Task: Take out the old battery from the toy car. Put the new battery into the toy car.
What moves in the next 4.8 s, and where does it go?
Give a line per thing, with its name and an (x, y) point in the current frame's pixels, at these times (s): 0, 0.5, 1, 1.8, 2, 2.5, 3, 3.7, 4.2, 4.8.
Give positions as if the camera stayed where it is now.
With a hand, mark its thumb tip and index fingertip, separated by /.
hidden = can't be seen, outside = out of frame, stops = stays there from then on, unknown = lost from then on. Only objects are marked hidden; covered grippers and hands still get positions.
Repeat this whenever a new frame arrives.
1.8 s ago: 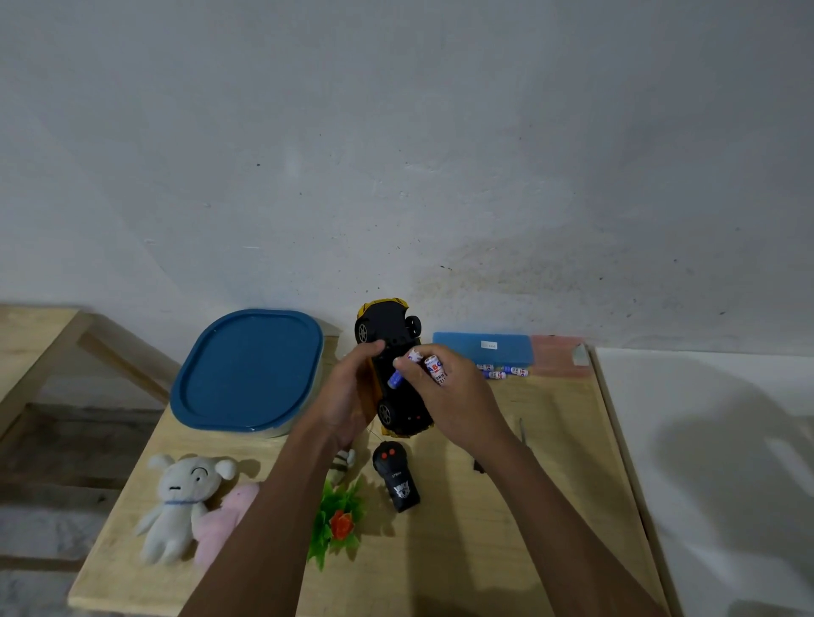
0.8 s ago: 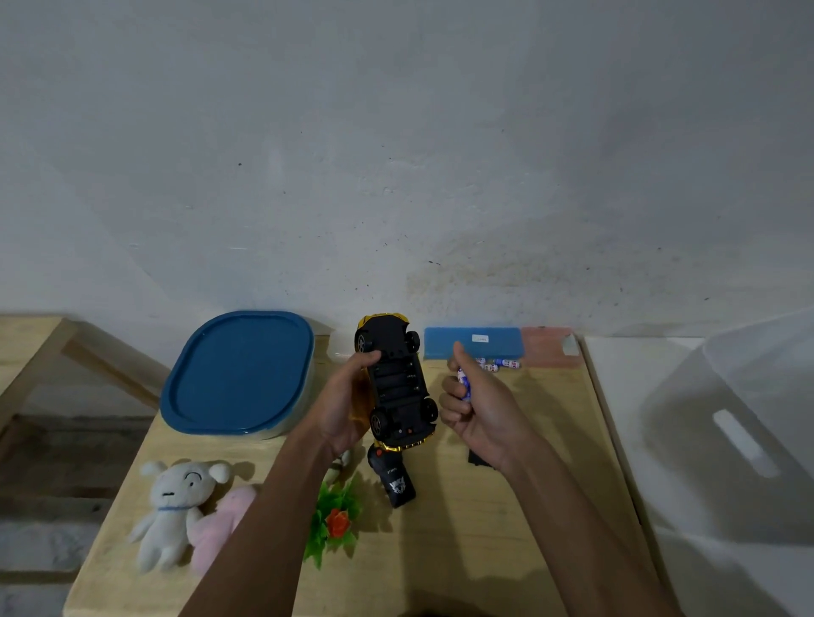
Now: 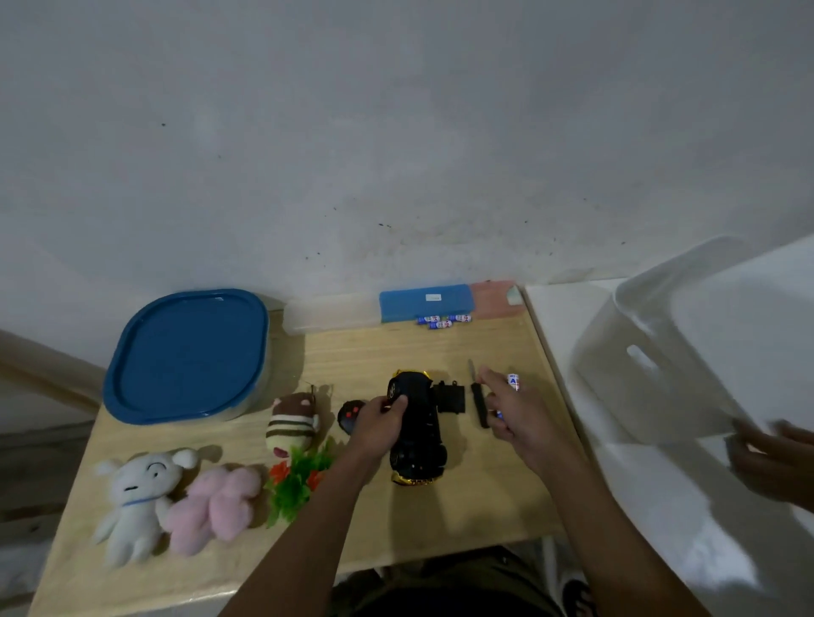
yellow and black toy car: (416, 427) (413, 408) (406, 373) stops
bunch of blue and white batteries: (510, 385) (509, 370) (508, 323) (491, 317) (490, 315) (511, 289) (527, 276) (493, 307) stops
left hand: (404, 392)/(408, 403) (397, 383)/(402, 388) (436, 331)/(428, 321) (482, 306)/(463, 280) (480, 307)/(464, 283) (471, 307)/(464, 283) (475, 318)/(479, 320) (476, 320)/(479, 324) (482, 319)/(483, 317) (482, 307)/(483, 319)
right hand: (482, 364)/(472, 382) (484, 362)/(476, 371) (499, 324)/(500, 315) (493, 312)/(495, 293) (493, 311)/(495, 296) (502, 286)/(504, 284) (506, 271)/(522, 273) (487, 306)/(488, 300) (506, 305)/(504, 298) (503, 309)/(506, 296)

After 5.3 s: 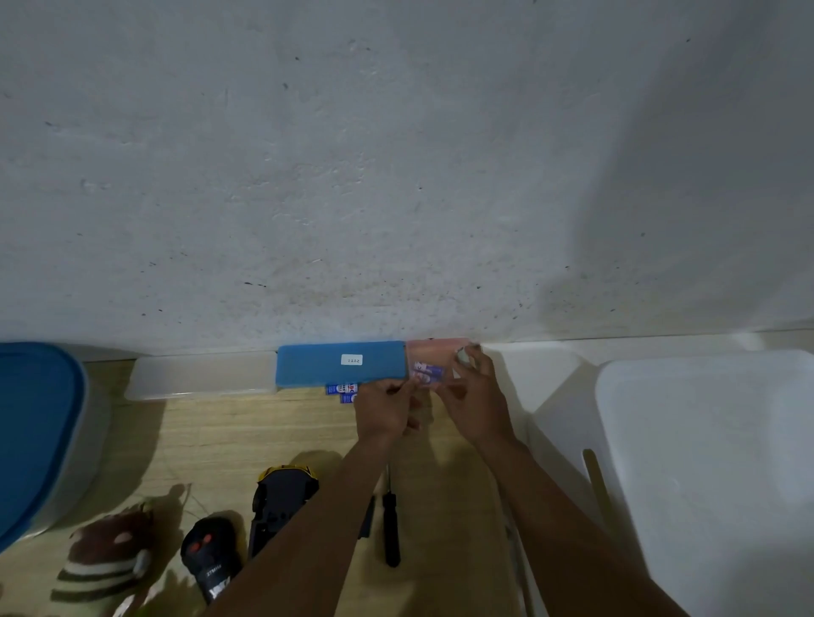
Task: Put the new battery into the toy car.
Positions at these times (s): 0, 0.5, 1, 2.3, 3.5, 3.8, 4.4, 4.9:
yellow and black toy car: (277, 506) (277, 506) (277, 506) (238, 558) (214, 488) (237, 440) (242, 425) (215, 460)
blue and white AA battery: hidden hidden hidden (227, 545) (215, 460) (239, 419) (242, 403) (218, 432)
blue and white AA battery: (348, 398) (348, 398) (348, 398) (348, 398) (348, 398) (348, 398) (352, 405) (230, 510)
left hand: (418, 377)/(417, 391) (395, 380)/(385, 383) (283, 477)/(243, 507) (199, 526)/(265, 478) (174, 467)/(228, 440) (208, 409)/(235, 391) (211, 393)/(236, 371) (178, 423)/(205, 393)
right hand: (437, 384)/(451, 355) (428, 379)/(437, 364) (361, 406)/(360, 387) (242, 542)/(261, 532) (353, 450)/(355, 432) (378, 407)/(381, 386) (358, 406)/(368, 381) (252, 491)/(268, 464)

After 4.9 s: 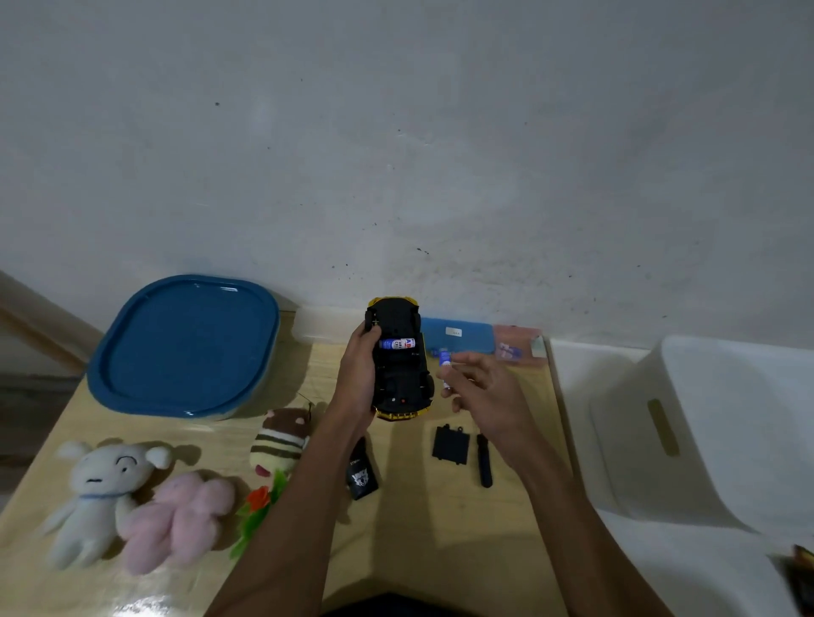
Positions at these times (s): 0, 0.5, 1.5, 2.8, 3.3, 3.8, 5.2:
yellow and black toy car: (398, 359) (399, 371) (386, 368) (377, 357) (368, 358) (379, 375) (379, 385)
blue and white AA battery: (398, 343) (399, 354) (390, 351) (375, 346) (367, 345) (377, 359) (378, 369)
blue and white AA battery: (445, 363) (414, 372) (388, 371) (376, 350) (366, 354) (376, 378) (376, 388)
blue and white AA battery: (434, 354) (434, 354) (434, 354) (434, 354) (433, 359) (407, 381) (380, 391)
left hand: (380, 329)/(388, 318) (384, 339)/(389, 322) (374, 341)/(381, 322) (358, 335)/(365, 320) (349, 336)/(359, 320) (360, 347)/(371, 328) (362, 356)/(377, 344)
right hand: (442, 367)/(448, 356) (406, 365)/(417, 343) (374, 364)/(395, 330) (450, 369)/(446, 361) (433, 360)/(426, 344) (413, 383)/(409, 370) (447, 447)/(455, 421)

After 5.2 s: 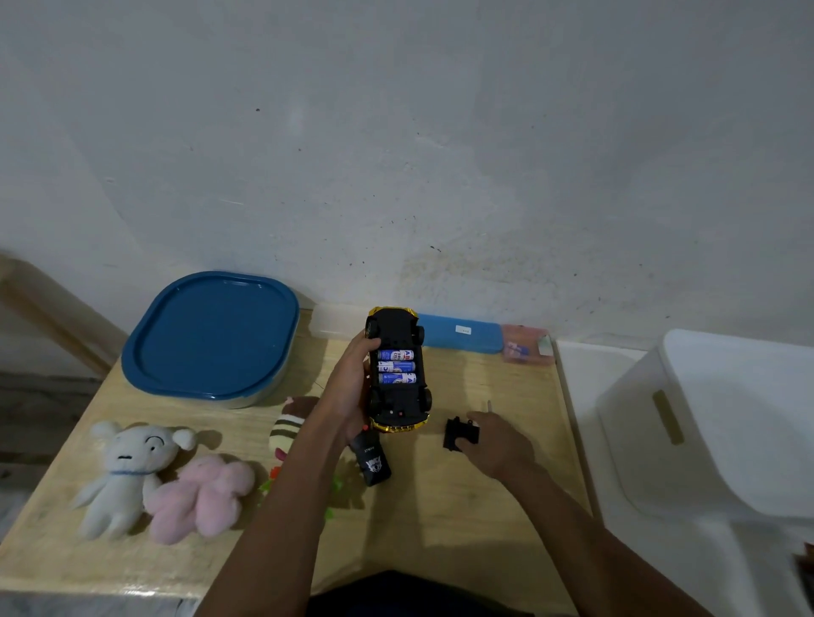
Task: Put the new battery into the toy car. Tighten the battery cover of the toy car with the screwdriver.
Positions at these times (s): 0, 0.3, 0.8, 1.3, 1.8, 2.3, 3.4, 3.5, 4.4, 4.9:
yellow and black toy car: (397, 369) (392, 363) (397, 376) (401, 381) (399, 385) (401, 387) (414, 388) (415, 390) (401, 372) (398, 367)
blue and white AA battery: (397, 378) (393, 373) (399, 383) (398, 390) (397, 398) hidden hidden hidden hidden hidden
black battery cover: (460, 434) (459, 435) (444, 358) (404, 373) (402, 375) (403, 380) (414, 387) (415, 389) (403, 370) (403, 369)
black-handled screwdriver: (493, 447) (493, 447) (493, 447) (493, 447) (493, 447) (493, 447) hidden hidden (496, 409) (462, 378)
left hand: (381, 341)/(395, 332) (376, 337)/(392, 325) (385, 343)/(406, 350) (392, 345)/(414, 343) (393, 346)/(416, 347) (394, 348)/(413, 344) (405, 364)/(418, 345) (408, 367)/(419, 347) (404, 359)/(403, 340) (406, 355)/(401, 333)
right hand: (459, 437)/(466, 414) (457, 439)/(469, 411) (460, 353)/(461, 337) (415, 363)/(420, 347) (416, 365)/(419, 350) (416, 367)/(418, 353) (423, 371)/(415, 371) (423, 373)/(416, 372) (497, 415)/(484, 424) (461, 376)/(455, 373)

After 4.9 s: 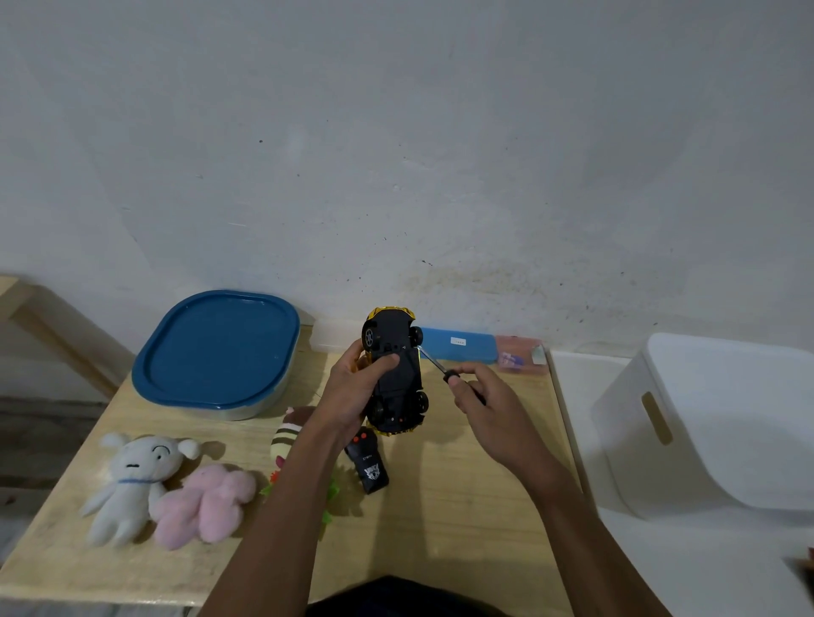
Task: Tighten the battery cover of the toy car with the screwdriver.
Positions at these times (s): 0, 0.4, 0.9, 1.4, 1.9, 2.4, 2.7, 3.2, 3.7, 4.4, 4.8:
yellow and black toy car: (393, 370) (395, 372) (393, 379) (388, 376) (388, 373) (376, 370) (374, 371) (369, 375) (373, 372) (379, 370) (388, 376)
black battery cover: (397, 371) (398, 374) (398, 380) (394, 378) (394, 375) (383, 373) (380, 374) (376, 378) (380, 374) (385, 374) (394, 379)
black-handled screwdriver: (452, 377) (444, 378) (453, 371) (449, 361) (450, 359) (436, 355) (431, 356) (424, 356) (430, 356) (433, 357) (438, 364)
left hand: (400, 359)/(395, 338) (402, 361)/(398, 340) (402, 368)/(400, 347) (399, 365)/(396, 342) (399, 361)/(395, 341) (387, 360)/(384, 339) (383, 360)/(380, 340) (379, 365)/(375, 343) (384, 360)/(378, 340) (390, 360)/(387, 339) (399, 367)/(397, 341)
right hand: (452, 376)/(446, 374) (442, 377)/(440, 380) (446, 369)/(443, 365) (446, 367)/(451, 367) (446, 362)/(459, 359) (440, 360)/(445, 352) (431, 358)/(443, 351) (426, 350)/(439, 365) (429, 364)/(443, 352) (431, 356)/(441, 352) (442, 352)/(442, 378)

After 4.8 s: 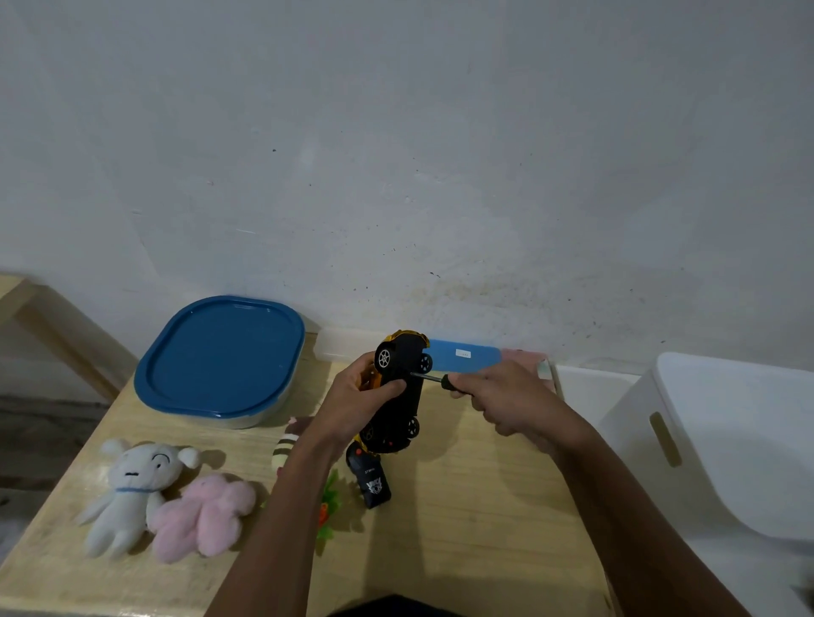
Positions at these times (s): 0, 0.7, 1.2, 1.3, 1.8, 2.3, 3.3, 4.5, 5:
yellow and black toy car: (396, 391) (405, 392) (407, 396) (407, 397) (409, 395) (409, 395) (424, 401) (457, 457) (469, 449)
black battery cover: (402, 394) (412, 396) (413, 400) (414, 401) (415, 398) (416, 398) (430, 404) hidden hidden
black-handled screwdriver: (449, 382) (459, 383) (464, 390) (465, 389) (466, 386) (467, 385) (481, 391) (537, 370) (553, 379)
left hand: (407, 382)/(405, 356) (415, 383)/(414, 361) (417, 387)/(415, 365) (419, 387)/(418, 366) (420, 385)/(418, 362) (421, 385)/(418, 360) (435, 392)/(430, 364) (482, 442)/(434, 417) (492, 450)/(455, 420)
right hand: (452, 369)/(451, 395) (449, 385)/(467, 395) (455, 392)/(472, 397) (461, 380)/(482, 406) (467, 369)/(474, 406) (458, 386)/(475, 393) (480, 377)/(491, 407) (539, 368)/(530, 394) (540, 368)/(527, 376)

